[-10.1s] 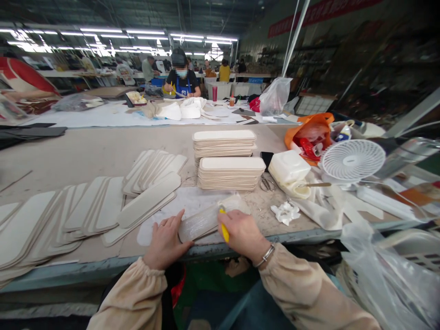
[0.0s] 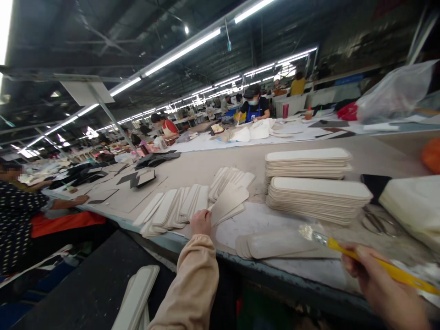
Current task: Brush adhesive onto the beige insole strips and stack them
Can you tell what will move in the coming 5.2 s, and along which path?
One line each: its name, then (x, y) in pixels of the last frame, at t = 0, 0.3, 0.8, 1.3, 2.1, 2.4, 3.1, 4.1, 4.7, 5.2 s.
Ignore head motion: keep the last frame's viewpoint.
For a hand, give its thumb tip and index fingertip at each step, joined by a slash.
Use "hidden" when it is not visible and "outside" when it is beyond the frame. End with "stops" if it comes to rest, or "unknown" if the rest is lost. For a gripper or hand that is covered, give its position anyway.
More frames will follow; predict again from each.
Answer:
yellow-handled glue brush: hidden (372, 259) (374, 250) (340, 234) (329, 234) (326, 236) (323, 238) (314, 243) (291, 237) (291, 236)
beige insole strip: (229, 204) (231, 211) (304, 251) (283, 236) (280, 238) (279, 238) (279, 241) (267, 234) (252, 223) (254, 226)
left hand: (208, 211)/(209, 213) (225, 218)/(225, 219) (273, 249)/(271, 251) (240, 223)/(242, 222) (249, 242)/(247, 233) (249, 242)/(248, 235) (248, 241)/(248, 237) (241, 218)/(237, 215) (233, 202)/(231, 197) (236, 208)/(231, 196)

